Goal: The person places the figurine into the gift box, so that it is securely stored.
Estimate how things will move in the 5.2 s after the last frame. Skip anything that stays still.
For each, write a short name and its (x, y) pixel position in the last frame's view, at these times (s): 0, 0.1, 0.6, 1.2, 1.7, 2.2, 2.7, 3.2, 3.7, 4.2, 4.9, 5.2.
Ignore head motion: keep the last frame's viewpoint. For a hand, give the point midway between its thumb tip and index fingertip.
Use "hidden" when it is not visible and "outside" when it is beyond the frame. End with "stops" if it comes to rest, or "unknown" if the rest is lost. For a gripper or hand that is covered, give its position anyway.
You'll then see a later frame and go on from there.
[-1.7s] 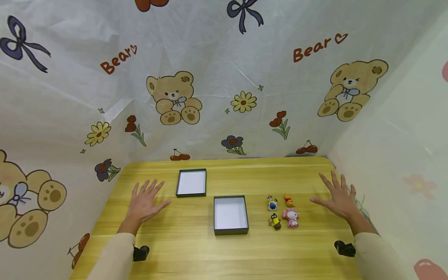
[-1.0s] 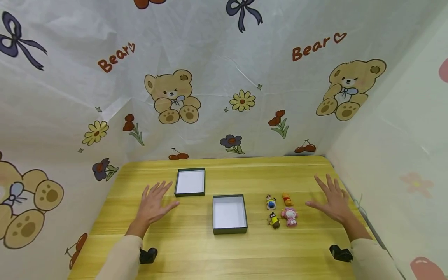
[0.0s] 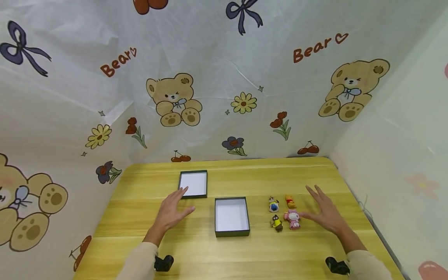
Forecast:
left hand: (193, 199) (194, 199) (199, 199) (203, 200) (206, 204) (211, 206) (214, 205) (217, 206) (219, 208) stops
right hand: (307, 200) (306, 200) (302, 201) (299, 206) (296, 210) (295, 211) (293, 212) stops

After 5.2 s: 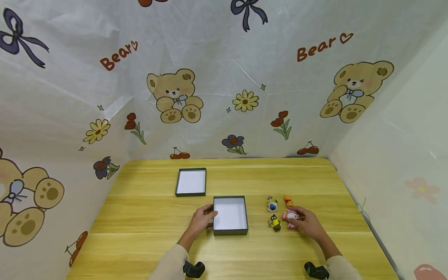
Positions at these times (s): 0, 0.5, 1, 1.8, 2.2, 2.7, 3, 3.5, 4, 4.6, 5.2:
pink and white figurine: (290, 218) (290, 217) (290, 217) (289, 211) (282, 207) (271, 200) (266, 199) (254, 198) (249, 199) (244, 199) (240, 202)
right hand: (291, 215) (291, 215) (292, 214) (290, 208) (282, 204) (272, 198) (266, 197) (256, 195) (249, 197) (245, 198) (239, 201)

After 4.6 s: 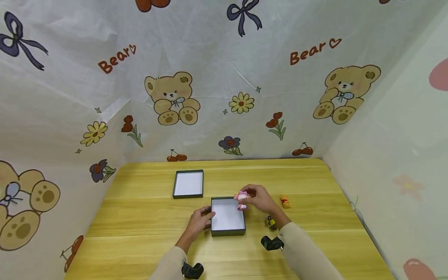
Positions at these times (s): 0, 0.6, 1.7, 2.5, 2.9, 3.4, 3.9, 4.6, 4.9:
pink and white figurine: (242, 199) (237, 202) (227, 207) (224, 210) (222, 213) (221, 216) (220, 219) stops
right hand: (242, 197) (237, 200) (227, 207) (225, 211) (223, 214) (221, 217) (220, 219) stops

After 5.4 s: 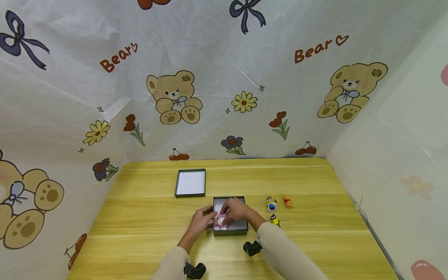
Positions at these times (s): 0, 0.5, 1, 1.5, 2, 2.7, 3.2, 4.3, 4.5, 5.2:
right hand: (224, 222) (225, 222) (224, 222) (224, 222) (224, 217) (242, 202) (266, 208) (276, 220) stops

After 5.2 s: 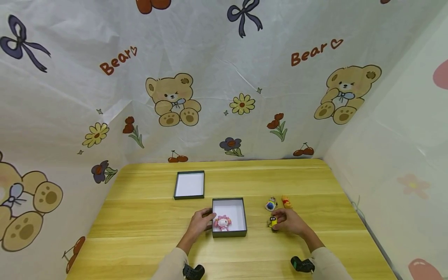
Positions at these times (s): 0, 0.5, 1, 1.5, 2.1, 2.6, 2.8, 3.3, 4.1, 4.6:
yellow and black figurine: (273, 222) (274, 223) (273, 223) (270, 221) (266, 218) (261, 214) (259, 213) (256, 212) (251, 208) (246, 207)
right hand: (275, 223) (276, 220) (275, 220) (273, 218) (269, 214) (265, 211) (263, 211) (260, 209) (255, 205) (250, 205)

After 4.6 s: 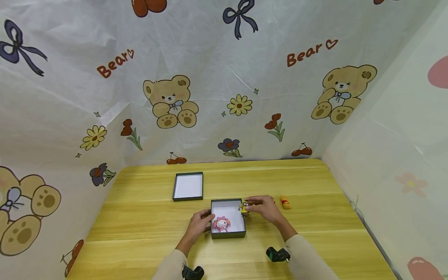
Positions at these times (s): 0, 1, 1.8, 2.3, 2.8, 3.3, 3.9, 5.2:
yellow and black figurine: (244, 208) (238, 213) (234, 218) (234, 219) (234, 220) (234, 222) stops
right hand: (248, 205) (239, 209) (235, 215) (235, 216) (235, 219) (235, 220) stops

